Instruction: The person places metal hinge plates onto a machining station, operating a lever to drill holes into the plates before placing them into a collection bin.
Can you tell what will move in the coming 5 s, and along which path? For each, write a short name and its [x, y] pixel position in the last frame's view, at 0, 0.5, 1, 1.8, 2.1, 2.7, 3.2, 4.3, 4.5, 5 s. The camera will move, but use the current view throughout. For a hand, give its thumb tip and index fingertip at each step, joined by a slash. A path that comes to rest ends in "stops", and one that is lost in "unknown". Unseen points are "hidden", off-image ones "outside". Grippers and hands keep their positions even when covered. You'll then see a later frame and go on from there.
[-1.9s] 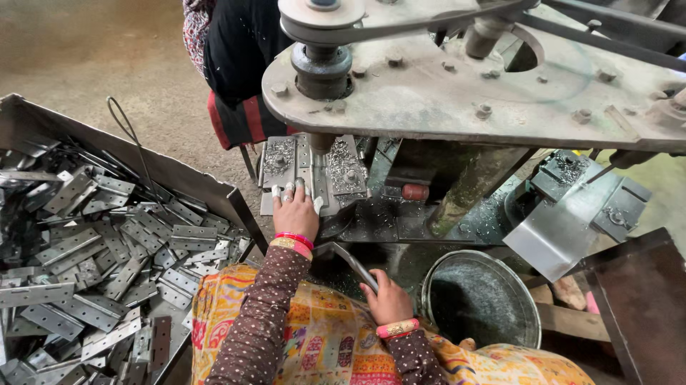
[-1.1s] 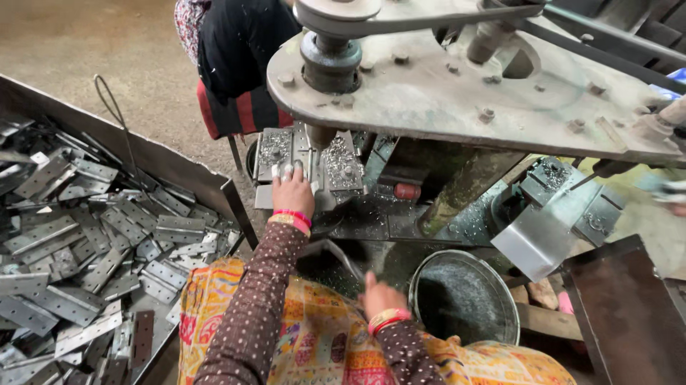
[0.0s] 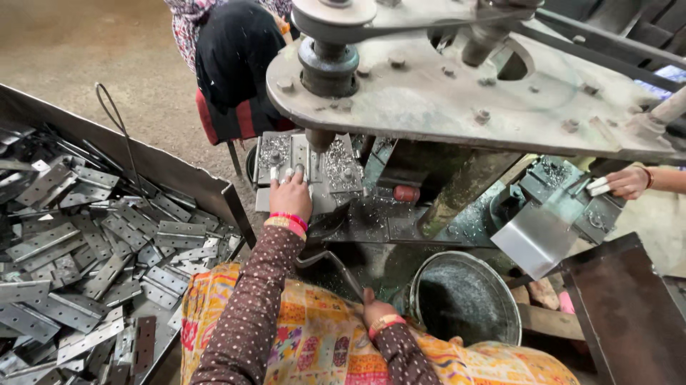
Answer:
steel hinge plate: [302, 160] [296, 154] [322, 214] [299, 191] [305, 185] [302, 179] [304, 172] [309, 160] [297, 153] [304, 162]
left hand: [302, 190]/[303, 190] [300, 182]/[302, 183] [312, 233]/[311, 221] [307, 208]/[284, 199] [308, 209]/[303, 201] [305, 201]/[302, 198] [304, 197]/[304, 195] [305, 185]/[306, 185] [301, 188]/[302, 188] [155, 286]/[136, 280]
right hand: [365, 290]/[370, 292] [360, 308]/[363, 296] [359, 288]/[370, 276] [357, 291]/[366, 277] [358, 290]/[369, 276] [363, 304]/[369, 302] [359, 308]/[369, 305] [369, 304]/[380, 296] [360, 310]/[370, 304] [362, 292]/[372, 279]

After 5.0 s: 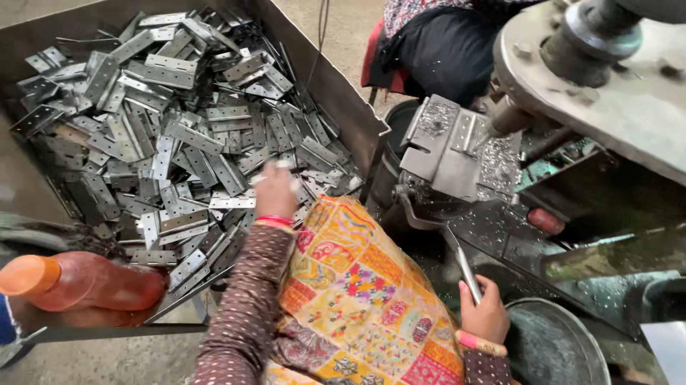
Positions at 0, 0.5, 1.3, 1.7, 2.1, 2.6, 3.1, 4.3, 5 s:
bent metal lever handle: [456, 248] [458, 251] [455, 250] [456, 249] [454, 251] [447, 247] [434, 253] [428, 253] [438, 247]
steel hinge plate: [227, 173] [231, 170] [346, 153] [444, 149] [451, 172] [461, 156] [462, 148] [468, 135] [472, 132]
left hand: [294, 180]/[284, 168] [240, 184]/[218, 173] [325, 156]/[332, 132] [421, 146]/[421, 129] [431, 198]/[433, 184] [452, 177]/[447, 169] [448, 174]/[443, 167] [446, 161]/[445, 160] [453, 157]/[452, 158]
right hand: [463, 283]/[479, 278] [465, 284]/[480, 281] [458, 278]/[471, 274] [457, 281]/[472, 276] [453, 279]/[468, 275] [449, 285]/[464, 280] [444, 294]/[451, 294] [441, 293]/[446, 292] [440, 294]/[455, 294]

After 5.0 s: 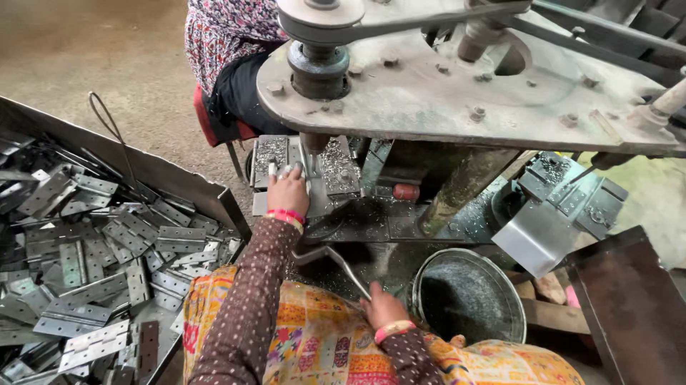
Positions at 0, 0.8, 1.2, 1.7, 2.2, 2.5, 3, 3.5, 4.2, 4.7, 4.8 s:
steel hinge plate: [303, 159] [285, 192] [308, 194] [300, 182] [308, 177] [304, 176] [306, 167] [304, 157] stops
steel hinge plate: [94, 344] [94, 344] [94, 344] [94, 344] [94, 344] [94, 344] [94, 344] [94, 344] [94, 344] [112, 328] [117, 310]
left hand: [301, 187]/[302, 187] [306, 214]/[307, 200] [306, 219]/[302, 211] [301, 207]/[297, 200] [304, 199]/[304, 198] [302, 203]/[299, 201] [301, 192]/[302, 192] [302, 186]/[303, 186] [126, 308]/[115, 301] [99, 332]/[103, 325] [108, 321]/[103, 308]

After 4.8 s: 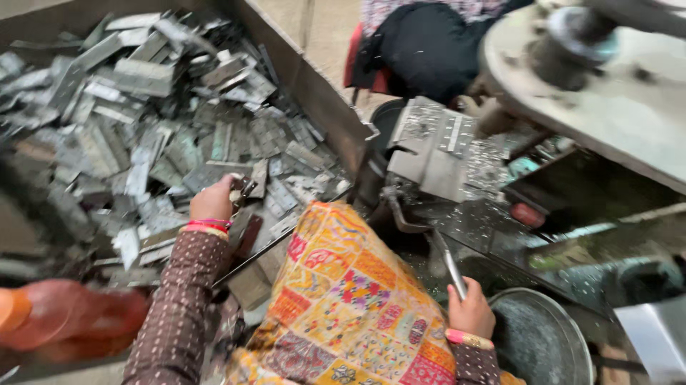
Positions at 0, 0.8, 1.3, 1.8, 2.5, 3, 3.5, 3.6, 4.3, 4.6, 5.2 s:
bent metal lever handle: [445, 252] [440, 247] [420, 254] [424, 255] [422, 258] [424, 255] [435, 247] [441, 249] [430, 242] [434, 243] [416, 255]
steel hinge plate: [240, 187] [445, 169] [451, 152] [458, 148] [456, 143] [465, 133] [454, 146] [460, 189] [440, 162] [447, 166] [449, 153]
left hand: [231, 193]/[231, 180] [439, 190]/[435, 179] [436, 174]/[433, 170] [440, 172]/[438, 168] [442, 162]/[442, 158] [443, 155]/[442, 154] [439, 171]/[438, 169] [439, 206]/[441, 192] [430, 174]/[435, 158] [437, 189]/[431, 177] [433, 175]/[432, 167]
right hand: [451, 287]/[464, 280] [446, 285]/[460, 275] [430, 294]/[438, 294] [433, 297]/[442, 300] [426, 301]/[435, 301] [429, 301]/[440, 299] [441, 287]/[455, 285] [445, 284]/[460, 277] [433, 277]/[447, 274] [436, 276]/[451, 273] [419, 298]/[429, 297]

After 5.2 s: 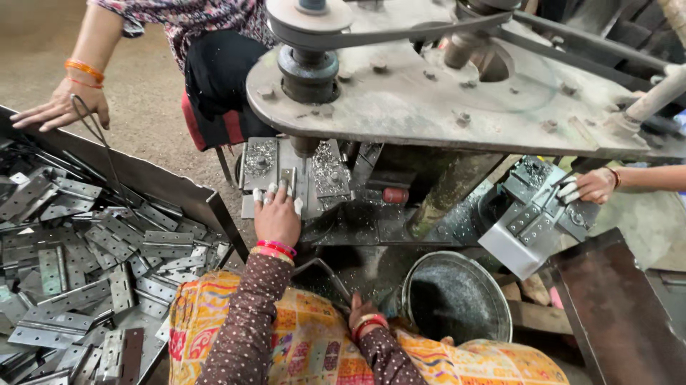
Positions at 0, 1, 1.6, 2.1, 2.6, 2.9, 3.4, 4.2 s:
bent metal lever handle: [332, 276] [336, 266] [337, 263] [338, 270] stops
steel hinge plate: [292, 184] [299, 170] [296, 162] stops
steel hinge plate: [120, 288] [120, 288] [120, 288] [120, 288] [134, 287] [147, 294] [183, 216] [294, 193]
left hand: [291, 207]/[288, 200] [296, 191]/[296, 187] [295, 193]/[294, 192] [285, 217]/[282, 212] [139, 301]/[134, 296] [147, 311]/[139, 296] [177, 237]/[169, 229] [295, 212]/[291, 208]
right hand: [352, 313]/[361, 306] [362, 306]/[373, 296] [361, 301]/[371, 292] [357, 309]/[366, 299] [361, 298]/[368, 287] [357, 296]/[365, 287] [355, 299]/[363, 287] [352, 301]/[360, 288]

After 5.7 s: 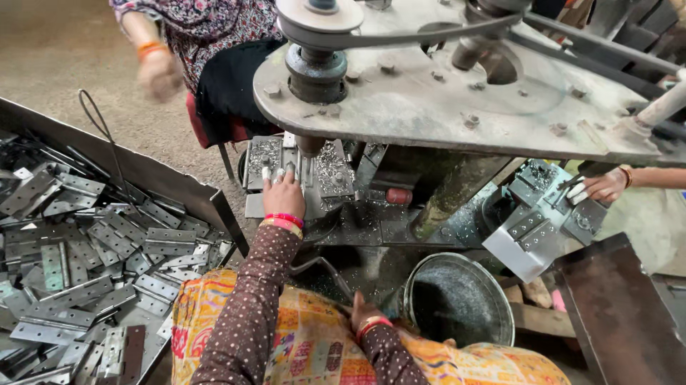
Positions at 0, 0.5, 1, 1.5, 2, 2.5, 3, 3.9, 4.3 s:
steel hinge plate: [299, 169] [301, 165] [298, 178] [301, 198] [304, 203] [300, 187] [302, 177] [295, 159] [301, 162]
left hand: [294, 190]/[295, 184] [295, 191]/[296, 190] [297, 200]/[298, 201] [292, 205]/[287, 201] [296, 225]/[290, 212] [296, 206]/[293, 203] [299, 200]/[298, 197] [293, 195]/[294, 194] [299, 191]/[300, 191]
right hand: [359, 316]/[362, 294] [356, 310]/[369, 294] [359, 299]/[367, 288] [353, 295]/[363, 282] [353, 295]/[362, 282] [361, 302]/[369, 299] [363, 302]/[372, 289] [357, 294]/[368, 294] [362, 308]/[371, 297]

